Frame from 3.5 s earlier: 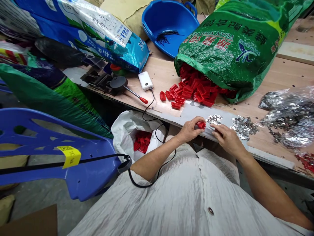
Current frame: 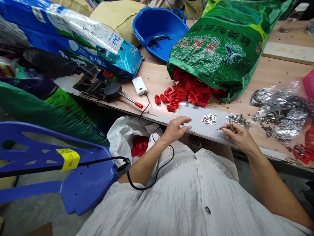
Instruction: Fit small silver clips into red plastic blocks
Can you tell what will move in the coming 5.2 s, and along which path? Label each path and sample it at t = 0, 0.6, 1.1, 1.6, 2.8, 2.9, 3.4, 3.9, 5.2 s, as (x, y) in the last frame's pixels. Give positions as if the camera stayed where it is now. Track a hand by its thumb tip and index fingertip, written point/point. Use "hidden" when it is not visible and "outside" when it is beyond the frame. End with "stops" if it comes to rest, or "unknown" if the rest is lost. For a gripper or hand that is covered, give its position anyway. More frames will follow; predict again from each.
small yellow-handled metal pick tool: (223, 129) (279, 135) (296, 147) (293, 150) (274, 135) (271, 134) (272, 133) (257, 138) (260, 140)
left hand: (191, 127)/(192, 121) (185, 129)/(183, 125) (184, 128)/(182, 124) (184, 128)/(182, 124) (183, 125)/(180, 123) (183, 125)/(180, 123) (183, 125)/(180, 123) (183, 126)/(180, 123) (173, 112)/(170, 104)
right hand: (223, 129)/(222, 130) (271, 133)/(269, 131) (291, 147)/(299, 145) (282, 149)/(293, 144) (267, 133)/(268, 134) (264, 133)/(266, 133) (267, 135)/(266, 132) (253, 135)/(251, 134) (255, 139)/(258, 138)

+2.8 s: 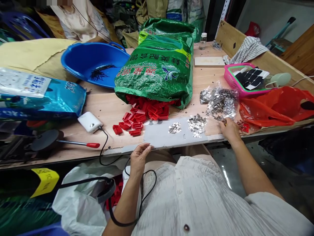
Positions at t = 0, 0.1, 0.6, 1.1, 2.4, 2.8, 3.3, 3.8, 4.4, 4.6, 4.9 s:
red plastic block: (135, 133) (135, 133) (135, 133) (135, 133) (135, 133) (134, 134) (140, 140) (154, 143) (163, 150) (165, 152) (167, 153)
small yellow-handled metal pick tool: (224, 121) (222, 121) (223, 121) (215, 129) (218, 130) (217, 130) (220, 131) (200, 132) (171, 143) stops
left hand: (151, 147)/(149, 145) (151, 147)/(149, 145) (151, 147)/(149, 145) (151, 148)/(149, 145) (139, 137)/(133, 130) (139, 135)/(132, 131) (144, 146)/(138, 133) (157, 154)/(153, 135) (167, 159)/(163, 143) (170, 161)/(166, 145) (170, 163)/(168, 146)
right hand: (220, 122)/(221, 122) (218, 123)/(220, 122) (221, 124)/(220, 121) (211, 129)/(210, 128) (214, 130)/(216, 128) (214, 131)/(216, 131) (215, 131)/(216, 128) (195, 136)/(196, 131) (169, 145)/(168, 143) (170, 147)/(169, 147) (169, 148)/(169, 148)

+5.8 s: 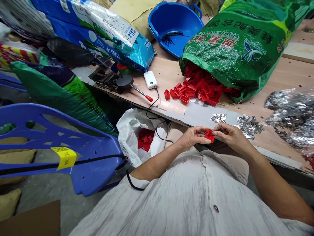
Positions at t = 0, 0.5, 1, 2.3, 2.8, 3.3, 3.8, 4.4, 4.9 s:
red plastic block: (210, 136) (210, 135) (212, 137) (208, 135) (208, 142) (205, 130) (203, 128) (204, 125) (205, 126)
small yellow-handled metal pick tool: (219, 130) (220, 129) (223, 128) (222, 134) (222, 140) (234, 124) (227, 119) (229, 118) (219, 130)
left hand: (211, 143)/(211, 131) (211, 143)/(210, 130) (213, 146)/(213, 132) (213, 140)/(213, 133) (212, 148)/(213, 140) (206, 133)/(205, 124) (204, 131)/(203, 122) (205, 127)/(204, 116) (208, 127)/(209, 117)
right hand: (213, 132)/(214, 135) (213, 132)/(215, 135) (215, 133)/(217, 134) (213, 135)/(216, 133) (213, 144)/(213, 140) (228, 124)/(227, 123) (225, 119)/(224, 120) (224, 121)/(223, 120) (215, 131)/(211, 131)

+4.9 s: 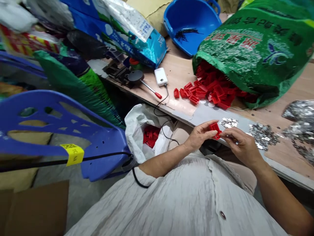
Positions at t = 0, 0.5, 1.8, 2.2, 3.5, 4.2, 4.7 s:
red plastic block: (215, 130) (215, 135) (211, 126) (211, 127) (208, 128) (214, 132) (215, 131)
small yellow-handled metal pick tool: (231, 137) (230, 138) (219, 133) (217, 131) hidden (223, 134) (225, 134)
left hand: (219, 133)/(220, 121) (218, 138)/(222, 125) (213, 132)/(219, 125) (214, 132)/(218, 126) (209, 122)/(207, 126) (211, 126)/(216, 128) (211, 125)/(217, 127)
right hand: (225, 137)/(221, 137) (221, 144)/(220, 139) (221, 134)/(216, 133) (217, 132)/(213, 132) unknown

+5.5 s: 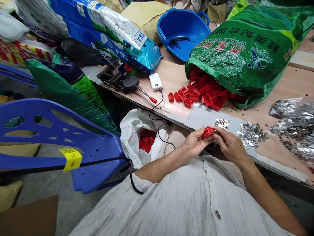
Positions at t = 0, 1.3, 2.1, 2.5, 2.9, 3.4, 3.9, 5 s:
red plastic block: hidden hidden (207, 100) (199, 112) (207, 123) (212, 130) (213, 131) (214, 135)
small yellow-handled metal pick tool: (216, 133) (250, 125) (246, 124) (248, 125) (234, 126) (224, 131) (225, 133) (225, 137)
left hand: (204, 126)/(208, 128) (168, 125)/(166, 118) (211, 106)/(207, 95) (201, 117)/(205, 108) (212, 128)/(210, 118) (216, 133)/(217, 127) (216, 133)/(218, 127) (216, 137)/(218, 133)
right hand: (214, 136)/(210, 128) (245, 125)/(246, 126) (243, 124)/(242, 123) (241, 124)/(241, 123) (226, 127)/(225, 126) (220, 132)/(219, 131) (222, 133)/(221, 133) (221, 137)/(218, 137)

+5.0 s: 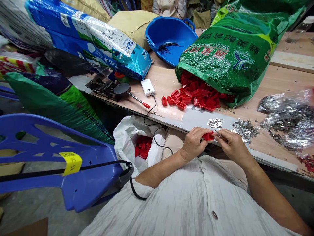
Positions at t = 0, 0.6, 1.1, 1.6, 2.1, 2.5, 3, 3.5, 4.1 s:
red plastic block: (208, 136) (209, 138) (211, 140) (209, 140) (210, 146) (207, 141) (203, 131) (202, 131) (205, 129)
small yellow-handled metal pick tool: (219, 136) (223, 137) (223, 137) (223, 138) (221, 142) (224, 137) (227, 122) (224, 122) (226, 126)
left hand: (211, 138)/(212, 133) (214, 141)/(212, 134) (216, 143)/(215, 137) (215, 144)/(212, 137) (214, 153)/(212, 144) (210, 148)/(205, 138) (205, 136)/(202, 125) (204, 135)/(202, 124) (208, 134)/(207, 122)
right hand: (216, 137)/(212, 138) (215, 137)/(216, 138) (214, 139)/(219, 139) (214, 139)/(218, 139) (215, 147)/(214, 144) (216, 138)/(215, 135) (224, 123)/(223, 124) (221, 123)/(220, 123) (216, 127)/(218, 127)

